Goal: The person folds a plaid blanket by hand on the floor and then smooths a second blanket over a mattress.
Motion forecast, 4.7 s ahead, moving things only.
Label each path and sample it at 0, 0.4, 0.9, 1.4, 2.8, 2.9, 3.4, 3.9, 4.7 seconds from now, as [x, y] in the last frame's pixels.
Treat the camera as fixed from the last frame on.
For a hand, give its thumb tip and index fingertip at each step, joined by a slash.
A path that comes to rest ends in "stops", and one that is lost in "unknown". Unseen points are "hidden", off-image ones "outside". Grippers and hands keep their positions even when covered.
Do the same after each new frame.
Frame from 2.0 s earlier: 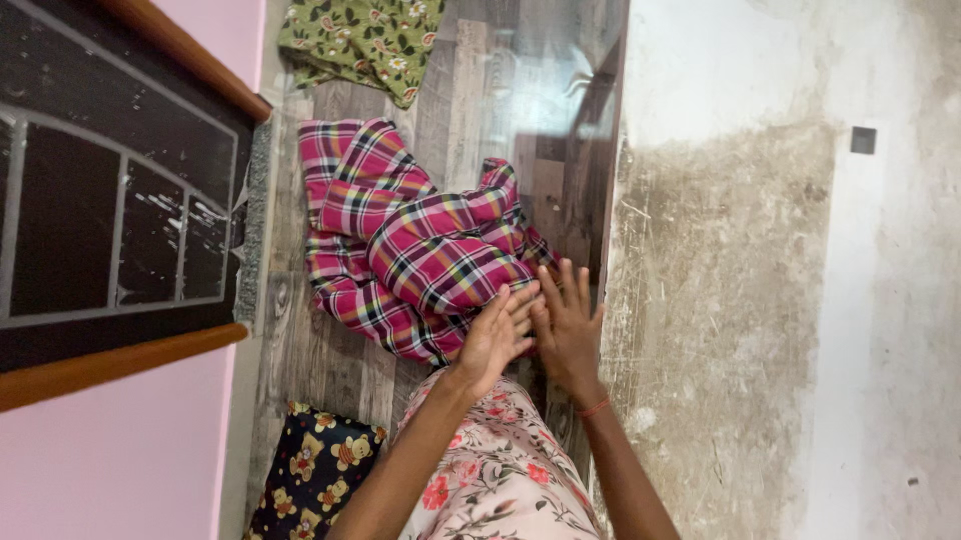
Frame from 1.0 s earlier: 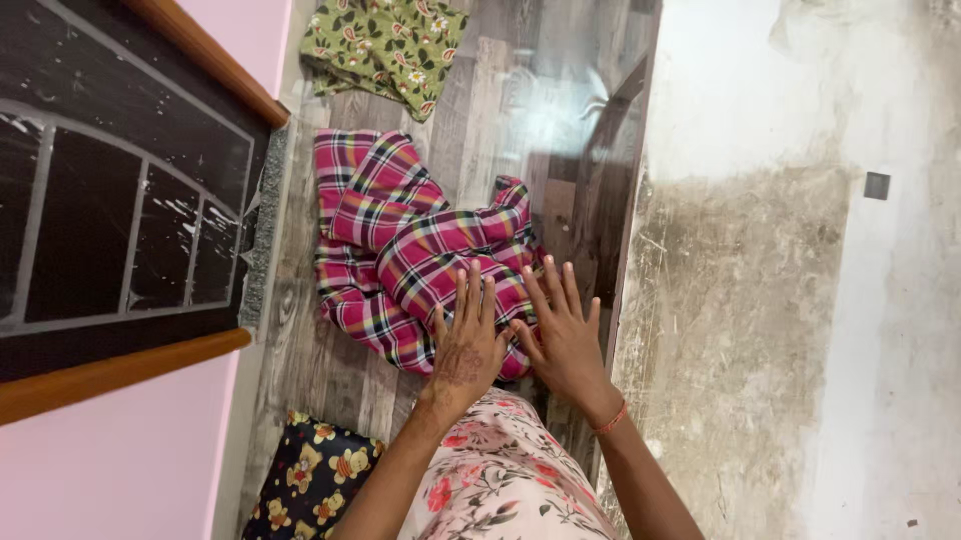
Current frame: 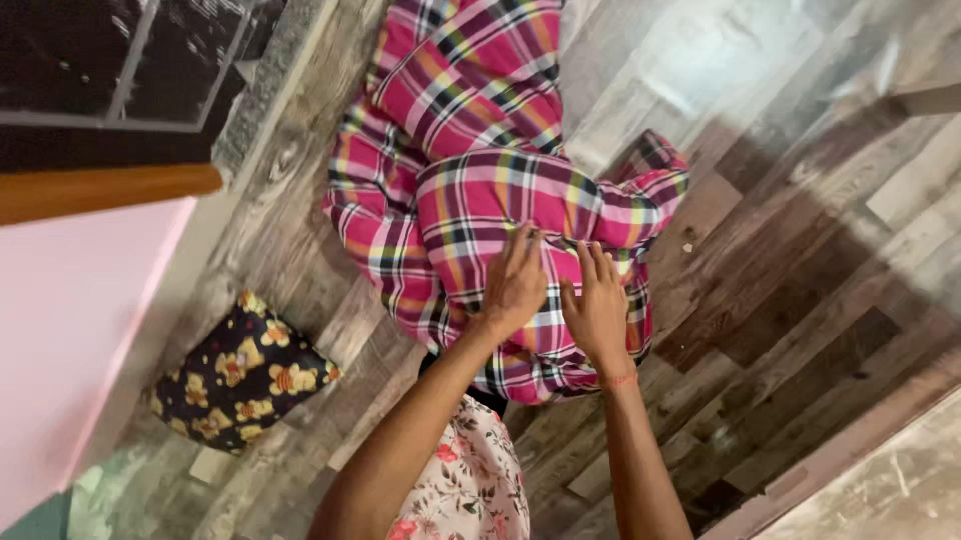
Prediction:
pink plaid blanket: [488, 202] [490, 207] [491, 204] [558, 450] outside outside outside outside [442, 464]
left hand: [543, 270]/[533, 235] [456, 263]/[443, 272] [498, 347]/[484, 294] outside outside outside outside outside outside
right hand: [564, 278]/[582, 244] [494, 301]/[515, 262] [594, 442]/[589, 405] outside unknown

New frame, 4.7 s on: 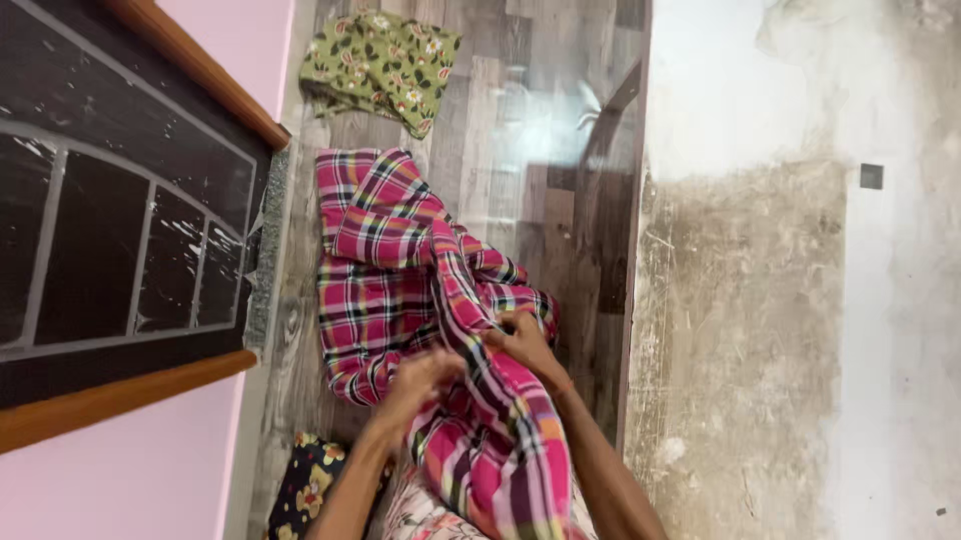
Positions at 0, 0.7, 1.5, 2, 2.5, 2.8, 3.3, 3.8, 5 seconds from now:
pink plaid blanket: [435, 330] [457, 311] [447, 326] [448, 311] [434, 313] [442, 317] [441, 308] [443, 291] [433, 318]
left hand: [443, 367]/[462, 360] [490, 385]/[490, 360] [540, 458]/[528, 424] [466, 341]/[463, 344] [411, 414]/[422, 391] [432, 413]/[427, 395] [564, 413]/[553, 397] [582, 374]/[578, 309] [489, 353]/[479, 353]
right hand: [484, 336]/[494, 339] [548, 368]/[551, 362] [501, 307]/[509, 309] [479, 419]/[466, 386] [533, 379]/[540, 351] [543, 302]/[546, 270] [576, 366]/[572, 330] [624, 373]/[626, 355] [493, 533]/[472, 476]

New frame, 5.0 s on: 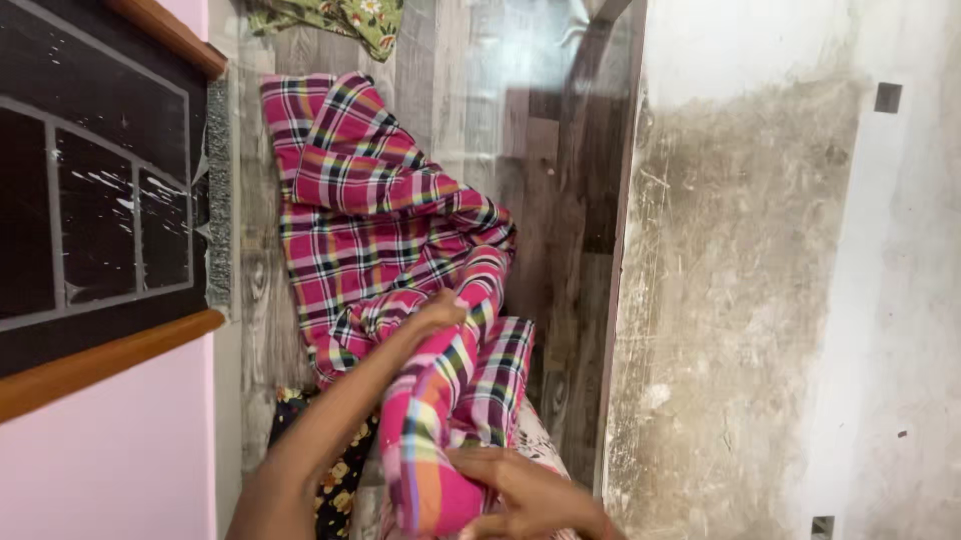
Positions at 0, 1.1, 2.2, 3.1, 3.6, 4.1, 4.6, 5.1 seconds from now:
pink plaid blanket: [405, 285] [488, 287] [440, 301] [437, 242] [427, 268] [405, 293] [416, 274] [408, 257]
left hand: [470, 314]/[459, 314] [326, 499]/[305, 454] [319, 388]/[311, 363] [473, 415]/[486, 380] [367, 390]/[366, 377] [310, 310]/[308, 290] [394, 324]/[347, 244] [464, 341]/[469, 335]
right hand: [481, 525]/[456, 461] [617, 293]/[610, 244] [579, 312]/[600, 289] [529, 329]/[503, 284] [566, 303]/[574, 270] [527, 237]/[548, 243] [519, 284]/[513, 279] [476, 270]/[490, 260]

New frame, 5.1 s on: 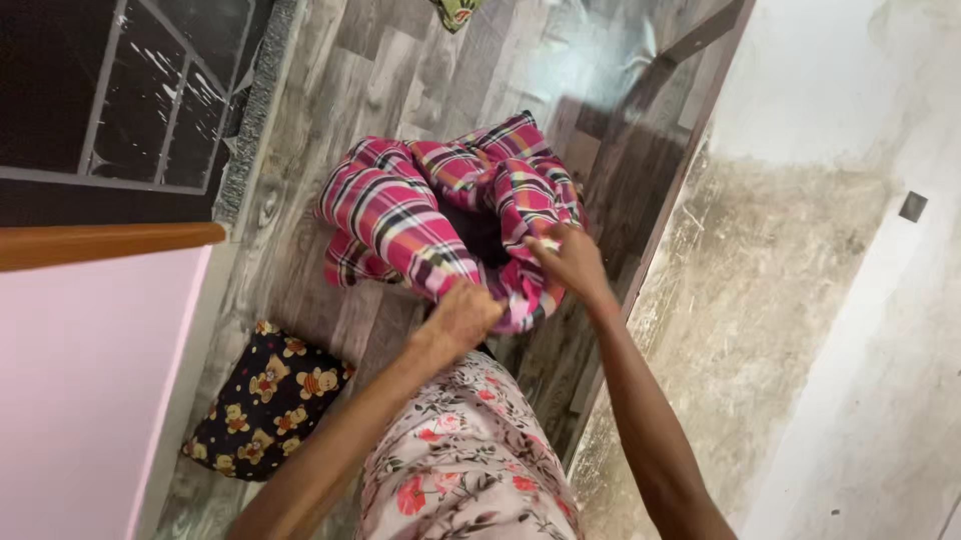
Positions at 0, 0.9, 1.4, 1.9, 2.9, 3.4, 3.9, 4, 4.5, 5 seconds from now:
pink plaid blanket: [458, 218] [515, 178] [509, 207] [472, 247] [458, 255] [554, 216] [479, 230] [480, 235] [510, 236] [493, 249]
left hand: [487, 313]/[493, 308] [391, 218]/[373, 185] [334, 236]/[334, 220] [467, 274]/[457, 290] [486, 336]/[492, 329] [433, 273]/[446, 257] [502, 299]/[504, 255] [540, 335]/[551, 283] [531, 299]/[531, 289] [437, 354]/[450, 310]
right hand: [522, 248]/[535, 243] [658, 263]/[658, 257] [684, 249]/[693, 251] [513, 351]/[516, 359] [612, 265]/[619, 269] [658, 297]/[684, 325] [513, 337]/[516, 342] [504, 352]/[508, 355] [558, 373]/[588, 356] [550, 306]/[570, 261]

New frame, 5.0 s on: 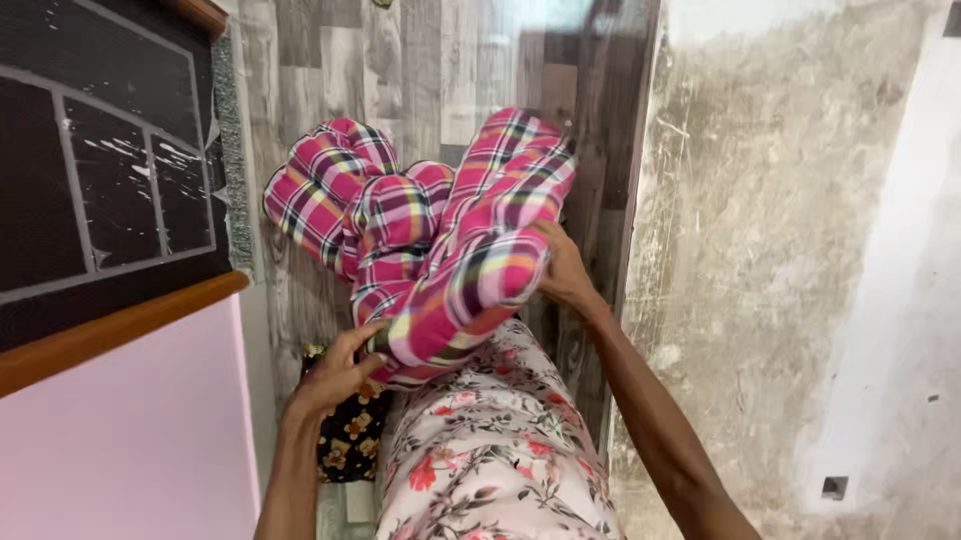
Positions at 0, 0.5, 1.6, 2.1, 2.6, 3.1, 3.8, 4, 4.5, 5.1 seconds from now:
pink plaid blanket: [435, 240] [462, 280] [450, 248] [449, 238] [404, 240] [459, 242] [413, 240] [377, 230] [380, 226] [449, 190]
left hand: [402, 362]/[408, 314] [488, 397]/[491, 372] [529, 312]/[527, 293] [487, 288]/[494, 274] [350, 305]/[321, 263] [430, 287]/[413, 264] [440, 282]/[424, 250] [468, 284]/[470, 218] [465, 236]/[442, 207] [397, 275]/[382, 228]
right hand: [516, 279]/[528, 225] [544, 306]/[541, 273] [542, 332]/[556, 295] [540, 334]/[589, 286] [579, 258]/[578, 243] [636, 270]/[628, 236] [563, 236]/[570, 223] [511, 263]/[509, 249] [499, 344]/[556, 275] [563, 270]/[574, 233]

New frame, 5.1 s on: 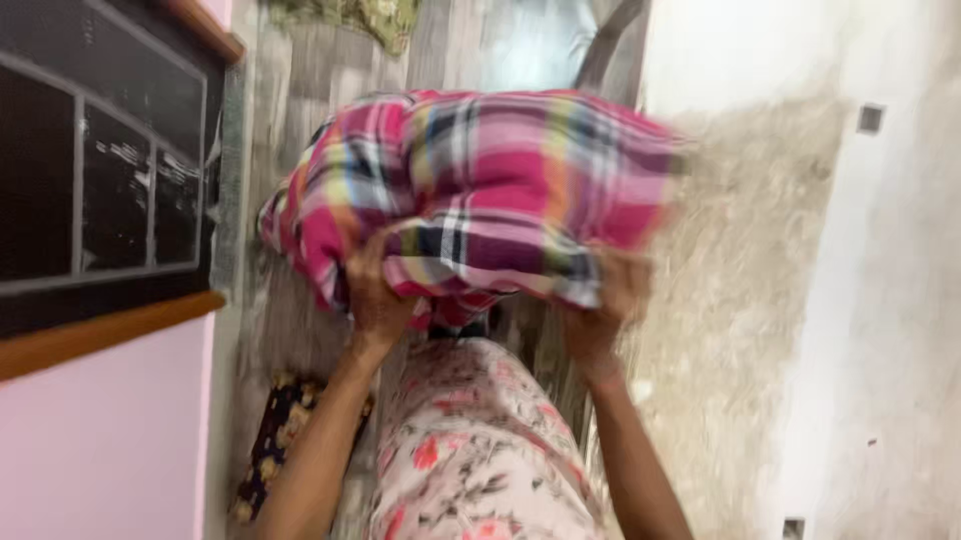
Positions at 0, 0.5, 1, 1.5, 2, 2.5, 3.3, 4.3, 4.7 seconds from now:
pink plaid blanket: [466, 202] [438, 247] [418, 246] [423, 255] [324, 214] [409, 212] [488, 240] [459, 191] [447, 182]
left hand: [410, 275]/[403, 231] [396, 305]/[380, 257] [521, 320]/[528, 286] [471, 307]/[473, 277] [120, 288]/[76, 249] [176, 259]/[147, 246] [219, 310]/[82, 292] [547, 252]/[527, 234] [310, 250]/[298, 243]
right hand: [559, 279]/[571, 247] [588, 280]/[586, 253] [569, 342]/[564, 301] [508, 309]/[513, 294] [677, 176]/[664, 197] [710, 154]/[698, 147] [888, 207]/[858, 216] [510, 282]/[524, 268] [616, 193]/[618, 194]

